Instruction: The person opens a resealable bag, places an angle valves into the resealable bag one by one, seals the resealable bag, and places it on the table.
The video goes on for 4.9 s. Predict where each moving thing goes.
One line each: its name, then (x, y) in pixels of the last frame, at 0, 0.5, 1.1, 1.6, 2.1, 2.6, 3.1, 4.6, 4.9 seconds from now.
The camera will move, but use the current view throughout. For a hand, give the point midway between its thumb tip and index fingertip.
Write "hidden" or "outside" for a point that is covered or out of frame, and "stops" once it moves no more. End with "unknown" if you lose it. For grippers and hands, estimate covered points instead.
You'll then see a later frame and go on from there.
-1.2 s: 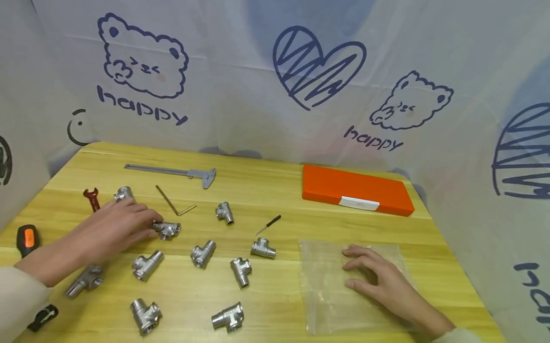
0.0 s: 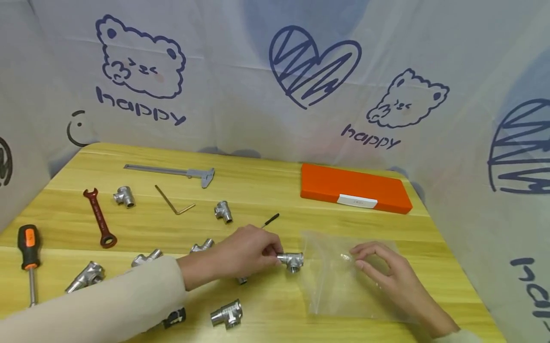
silver angle valve: (291, 261) (331, 273) (346, 273) (346, 273) hidden hidden hidden hidden hidden
silver angle valve: (261, 246) (261, 246) (263, 246) (286, 253) (347, 268) stops
silver angle valve: (223, 212) (223, 212) (223, 212) (223, 212) (223, 212) (223, 212) (224, 214) (317, 265) (323, 267)
left hand: (279, 254) (307, 263) (256, 239) (277, 249) unknown

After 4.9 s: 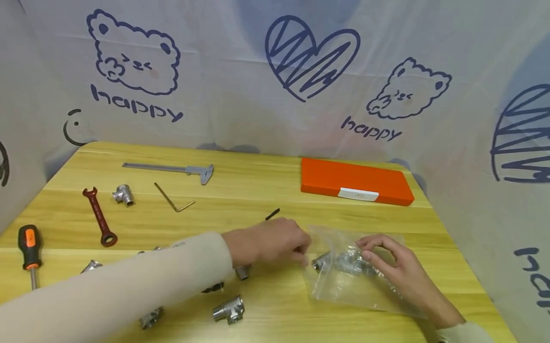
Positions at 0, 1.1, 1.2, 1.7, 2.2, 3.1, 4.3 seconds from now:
silver angle valve: (242, 272) (277, 252) (292, 251) (350, 262) stops
silver angle valve: (201, 250) (201, 250) (201, 250) (201, 250) (201, 250) (237, 240) (329, 243)
left hand: (296, 253) (266, 250) (277, 250) (317, 256) (230, 227) (231, 240) (284, 250)

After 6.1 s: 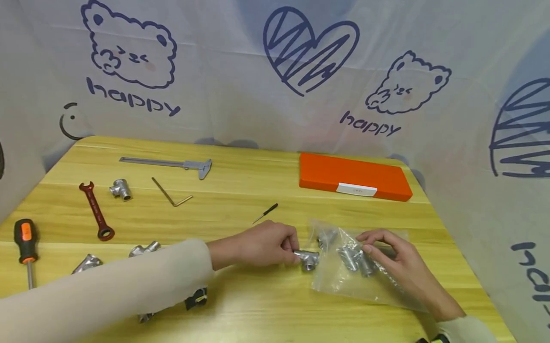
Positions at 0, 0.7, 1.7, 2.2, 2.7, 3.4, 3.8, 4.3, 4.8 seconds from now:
silver angle valve: (307, 259) (341, 278) (341, 278) (341, 278) (341, 278) (341, 278) (341, 278) (341, 278) hidden
silver angle valve: (146, 316) (146, 316) (142, 304) (146, 301) (234, 259) (331, 257) (337, 263) (337, 263) hidden
left hand: (293, 254) (229, 251) (142, 289) (143, 289) (225, 255) (311, 252) (278, 238) (167, 233) (146, 248)

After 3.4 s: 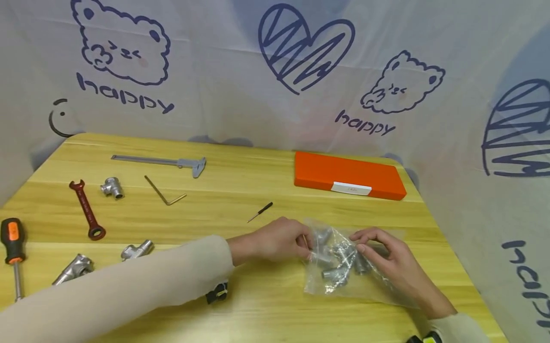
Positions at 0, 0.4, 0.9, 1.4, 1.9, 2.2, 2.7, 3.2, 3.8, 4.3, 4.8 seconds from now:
silver angle valve: (137, 251) (137, 251) (137, 251) (134, 254) (186, 249) (262, 250) (326, 248) hidden hidden hidden hidden
silver angle valve: (112, 188) (112, 188) (112, 188) (112, 188) (112, 188) (112, 188) (112, 188) (112, 188) (112, 188) (112, 187) (172, 185)
left hand: (306, 251) (273, 237) (160, 232) (138, 248) (187, 244) (256, 247) (314, 245) (239, 210) (113, 183) (109, 188) (173, 186)

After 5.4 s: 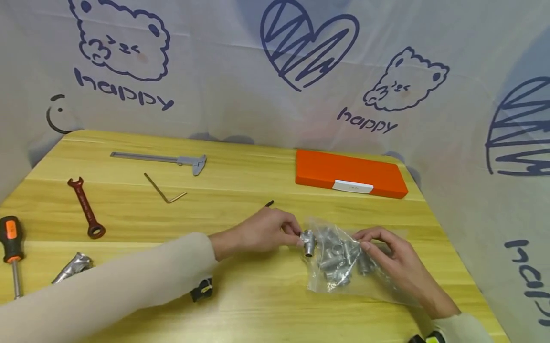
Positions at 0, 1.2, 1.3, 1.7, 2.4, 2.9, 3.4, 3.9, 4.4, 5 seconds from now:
silver angle valve: (74, 267) (74, 267) (74, 267) (71, 270) (128, 267) (136, 270) (197, 250) (305, 243) hidden hidden
left hand: (298, 239) (139, 224) (120, 231) (89, 251) (126, 254) (137, 260) (192, 248) (293, 244) (302, 250) (310, 288)

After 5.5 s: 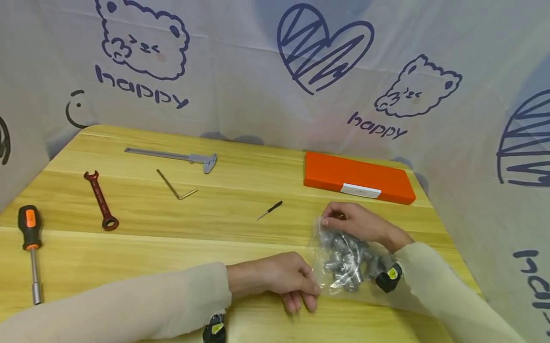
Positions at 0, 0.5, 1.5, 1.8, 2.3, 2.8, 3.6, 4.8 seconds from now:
clear resealable plastic bag: (356, 259) (330, 248) (288, 235) (286, 236) (293, 241) (290, 242) (284, 244) (278, 246)
left hand: (313, 287) (272, 238) (242, 202) (242, 202) (257, 207) (265, 210) stops
right hand: (318, 219) (336, 198) (348, 208) (350, 211) (354, 212) (313, 199) (284, 209) (272, 210)

